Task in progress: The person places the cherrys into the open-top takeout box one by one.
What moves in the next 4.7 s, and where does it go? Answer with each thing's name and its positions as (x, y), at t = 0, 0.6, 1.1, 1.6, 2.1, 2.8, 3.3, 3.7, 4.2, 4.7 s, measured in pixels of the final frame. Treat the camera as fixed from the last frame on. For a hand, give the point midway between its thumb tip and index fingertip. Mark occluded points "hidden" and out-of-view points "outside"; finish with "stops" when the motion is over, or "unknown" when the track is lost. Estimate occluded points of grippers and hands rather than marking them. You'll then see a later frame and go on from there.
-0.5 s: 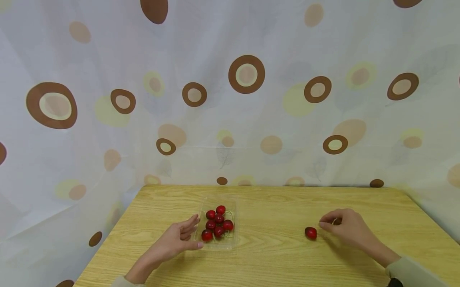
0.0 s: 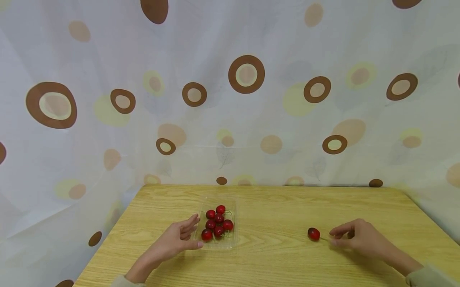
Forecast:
red cherry with stem: (313, 234) (310, 233) (311, 229) (309, 229) (305, 224) (285, 214) (262, 209) (243, 206) (225, 211) (215, 220)
right hand: (331, 234) (328, 236) (326, 231) (324, 229) (319, 224) (300, 213) (279, 207) (261, 204) (243, 208) (234, 216)

